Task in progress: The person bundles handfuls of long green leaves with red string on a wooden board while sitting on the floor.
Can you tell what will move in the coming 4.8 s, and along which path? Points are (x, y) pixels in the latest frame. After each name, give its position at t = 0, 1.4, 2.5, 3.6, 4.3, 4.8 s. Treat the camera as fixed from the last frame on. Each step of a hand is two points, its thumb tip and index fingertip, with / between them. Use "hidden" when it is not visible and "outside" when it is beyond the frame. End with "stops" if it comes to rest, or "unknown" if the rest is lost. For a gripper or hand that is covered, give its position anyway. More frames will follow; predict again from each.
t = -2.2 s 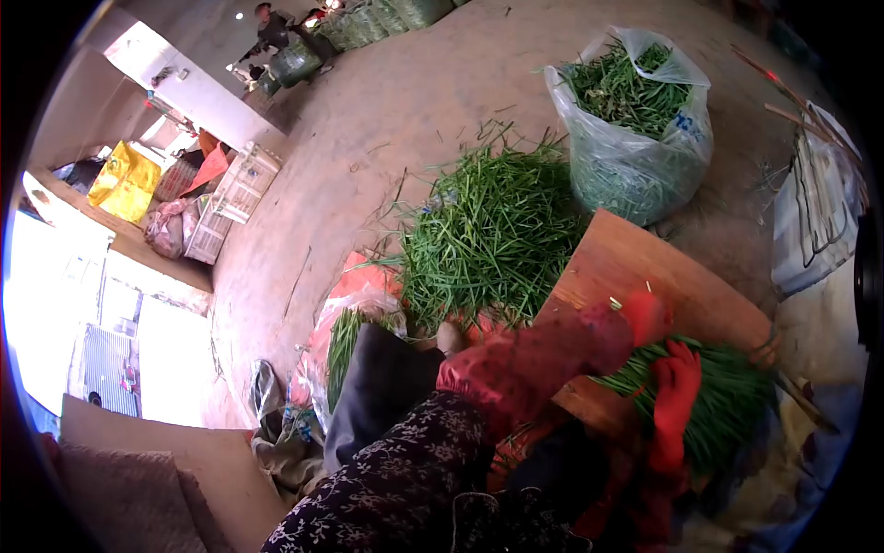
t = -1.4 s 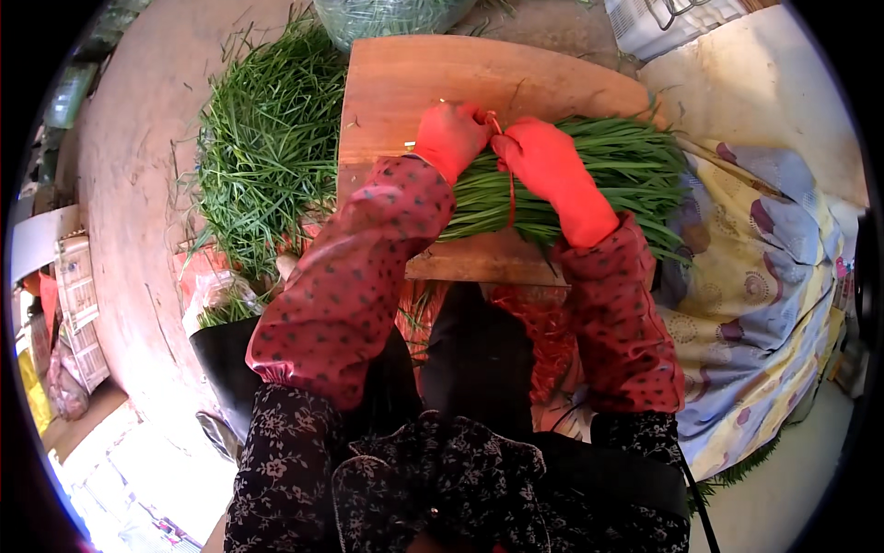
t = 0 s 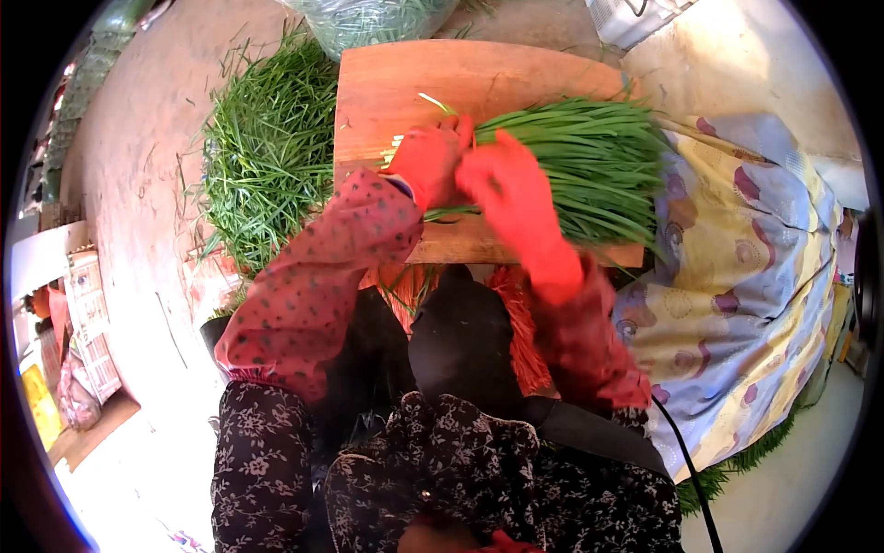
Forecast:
bundle of long green leaves: (536, 169) (534, 62) (533, 83) (498, 123) (503, 143) (512, 144)
red string: (466, 145) hidden (467, 143) (471, 157) (451, 143) (467, 173)
left hand: (478, 190)/(460, 124) (473, 189)/(479, 91) (455, 182)/(483, 124) (443, 181)/(430, 88) (450, 175)/(431, 135) (477, 208)/(448, 159)
right hand: (466, 181)/(473, 176) (505, 165)/(501, 140) (471, 189)/(475, 165) (469, 115)/(453, 134) (454, 182)/(437, 183) (464, 91)/(446, 86)

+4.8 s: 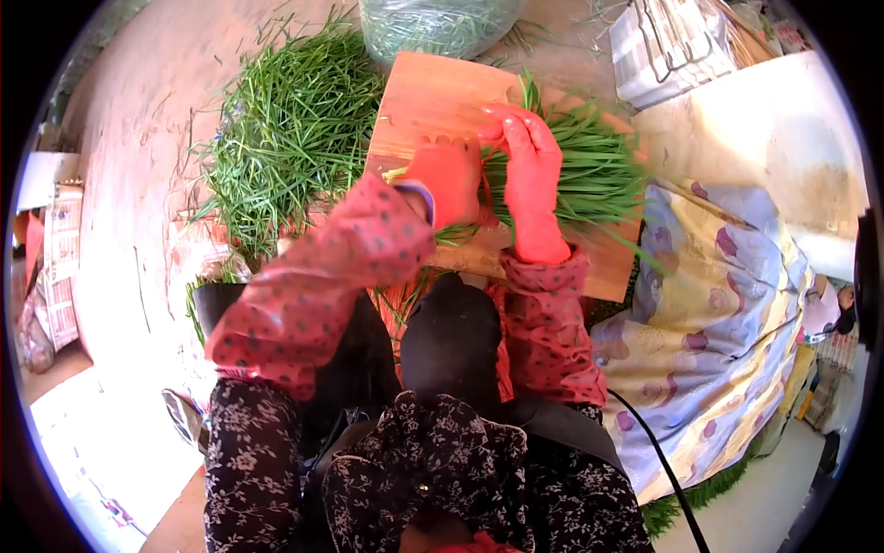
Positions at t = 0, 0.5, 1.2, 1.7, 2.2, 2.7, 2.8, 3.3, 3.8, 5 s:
bundle of long green leaves: (532, 173) (594, 198) (519, 162) (465, 169) (282, 261) (463, 474) (462, 409) (694, 420) outside (565, 509)
red string: (486, 191) hidden hidden (470, 171) (416, 226) (433, 387) (436, 425) hidden hidden hidden
left hand: (491, 223)/(471, 175) (476, 202)/(462, 187) (455, 159)/(483, 181) (443, 160)/(488, 183) (370, 208)/(443, 217) (389, 362)/(410, 309) (362, 385)/(395, 307) (580, 414)/(609, 389) (576, 499)/(601, 490) (475, 361)/(495, 307)
right hand: (510, 118)/(495, 109) (480, 196)/(465, 187) (454, 218)/(451, 198) (406, 451)/(387, 428) (437, 397)/(435, 383) (421, 439)/(439, 334) (445, 497)/(508, 445) outside/(680, 543) (579, 523)/(609, 511) (499, 467)/(498, 466)

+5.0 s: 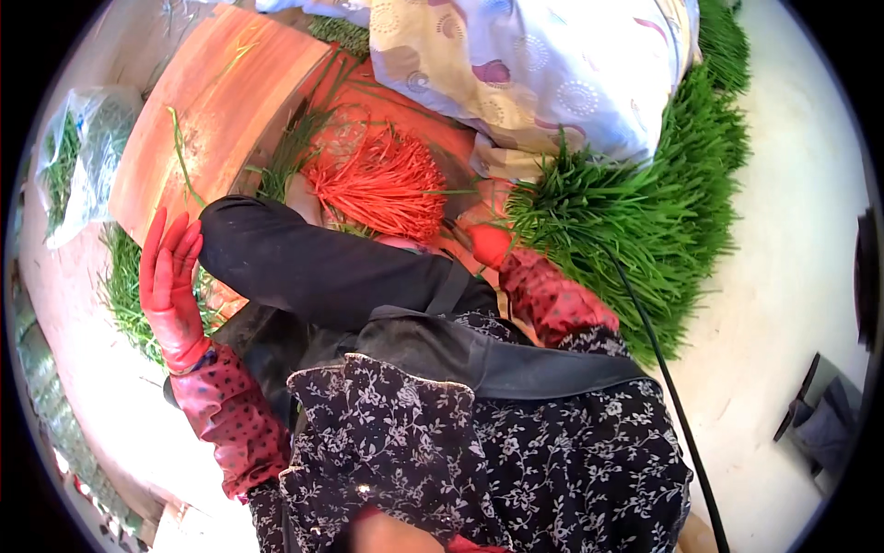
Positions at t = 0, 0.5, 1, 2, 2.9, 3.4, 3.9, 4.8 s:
bundle of long green leaves: (573, 205) (605, 199) (587, 182) (510, 149) (510, 149) hidden hidden hidden
red string: hidden hidden hidden hidden (312, 157) (229, 132) (251, 121) hidden
left hand: (158, 252)/(165, 213) (151, 272)/(156, 239) (166, 263)/(147, 247) (211, 265)/(181, 252) (200, 255)/(175, 246) (192, 210)/(171, 197) (240, 409)/(234, 407) (268, 429)/(283, 444)
right hand: (532, 248)/(532, 249) (550, 215)/(550, 212) (556, 225)/(546, 206) (353, 162)/(348, 168) (334, 173)/(341, 182) (210, 111)/(214, 117) (190, 120)/(190, 113) (250, 405)/(251, 391)

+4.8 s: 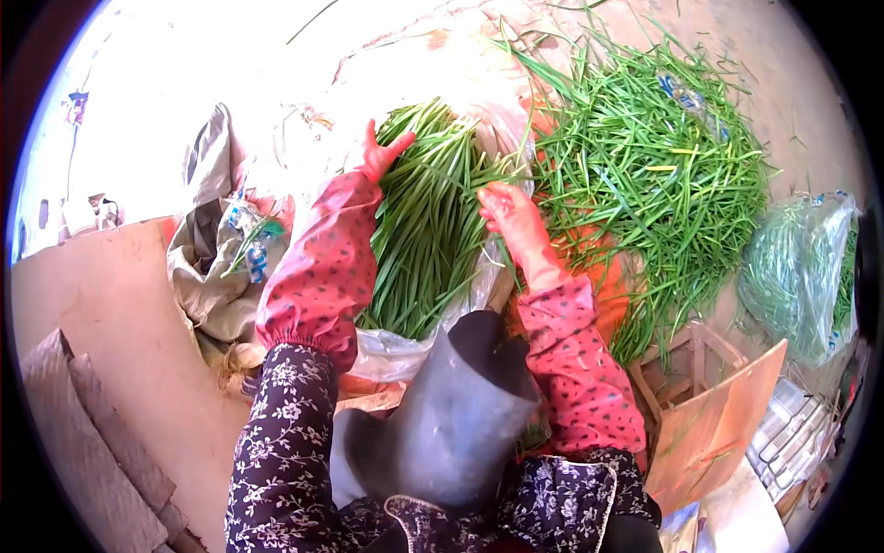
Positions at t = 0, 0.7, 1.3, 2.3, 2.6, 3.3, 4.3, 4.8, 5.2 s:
handful of long green leaves: (449, 221) (479, 228) (514, 231) (533, 264) (521, 281) (576, 138) (523, 218) stops
left hand: (414, 138)/(373, 121) (476, 181)/(440, 145) (533, 244)/(521, 195) (526, 250)/(526, 222) (478, 213)/(469, 196) (475, 193)/(543, 215) (487, 253)/(519, 266) (476, 245)/(513, 252) (484, 261)/(507, 266)
right hand: (481, 194)/(490, 189) (504, 182)/(508, 187) (535, 196)/(537, 182) (534, 227)/(539, 206) (573, 246)/(574, 222) (572, 259)/(564, 208) (570, 237)/(578, 235) (566, 189)/(552, 174) (533, 243)/(533, 208)

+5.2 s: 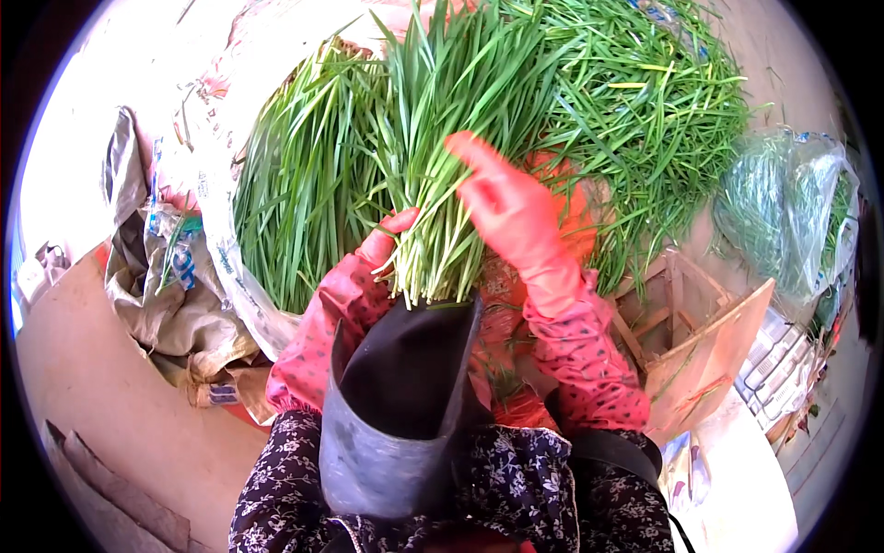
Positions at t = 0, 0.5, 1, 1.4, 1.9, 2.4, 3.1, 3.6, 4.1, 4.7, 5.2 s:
handful of long green leaves: (453, 159) (483, 163) (544, 149) (617, 277) (591, 293) (674, 246) (524, 517) (404, 496) (384, 444) (375, 442) (338, 411)
small clump of leaf scraps: hidden hidden hidden hidden hidden hidden hidden hidden (490, 273) (514, 395) (623, 401)
left hand: (416, 212)/(445, 211) (477, 229)/(487, 211) (530, 236)/(517, 178) (563, 289)/(606, 205) (577, 270)/(602, 242) (345, 547)/(408, 418) (489, 467)/(561, 477) (401, 523)/(405, 511) (329, 521)/(342, 502) (325, 524)/(329, 502) (307, 486)/(303, 471)
right hand: (470, 185)/(464, 142) (517, 168)/(491, 155) (530, 226)/(557, 188) (627, 291)/(648, 206) (597, 233)/(603, 188) (650, 237)/(662, 220) (502, 547)/outside (456, 500)/(574, 473) (480, 304)/(501, 293) (483, 429)/(463, 402) (608, 403)/(591, 376)

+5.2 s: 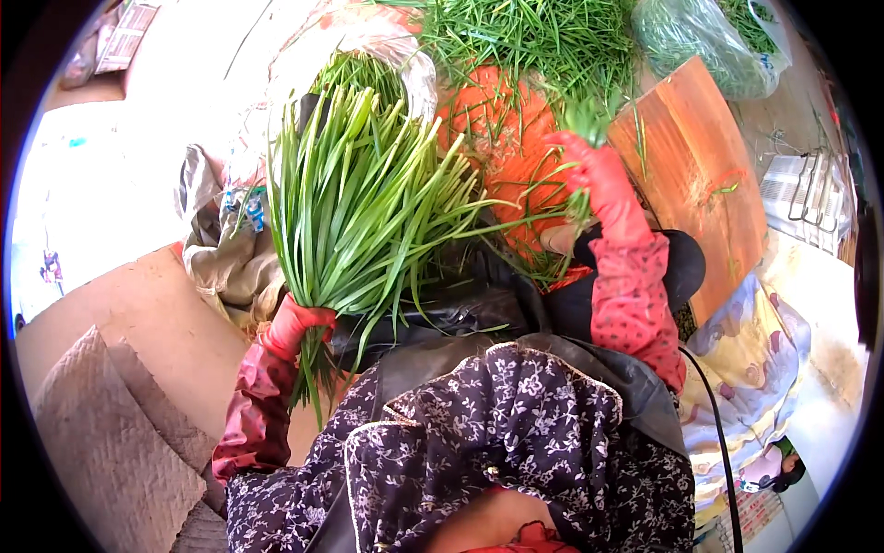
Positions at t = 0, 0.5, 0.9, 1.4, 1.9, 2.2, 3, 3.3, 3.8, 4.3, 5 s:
handful of long green leaves: (359, 214) (372, 208) (381, 210) (387, 209) (387, 211) (398, 220) (412, 216) (406, 232) (361, 230) (353, 217) (382, 236)
small clump of leaf scraps: (584, 145) (547, 238) (545, 99) (645, 105) (542, 53) (437, 57) outside (382, 75) (456, 146) (450, 133) (504, 125)
left hand: (333, 315)/(332, 304) (344, 313)/(343, 299) (346, 305)/(346, 293) (345, 310)/(347, 295) (338, 312)/(340, 298) (342, 311)/(350, 292) (351, 318)/(363, 291) (342, 322)/(350, 300) (328, 333)/(338, 308) (328, 329)/(340, 302) (345, 339)/(361, 305)
right hand: (561, 139)/(547, 141) (539, 192)/(544, 210) (500, 106)/(497, 117) (632, 87)/(614, 92) (520, 65)/(505, 70) (431, 93)/(416, 96) (417, 15)/(423, 27) (383, 90)/(393, 73) (449, 178)/(449, 171) (444, 158)/(447, 147) (477, 175)/(479, 171)

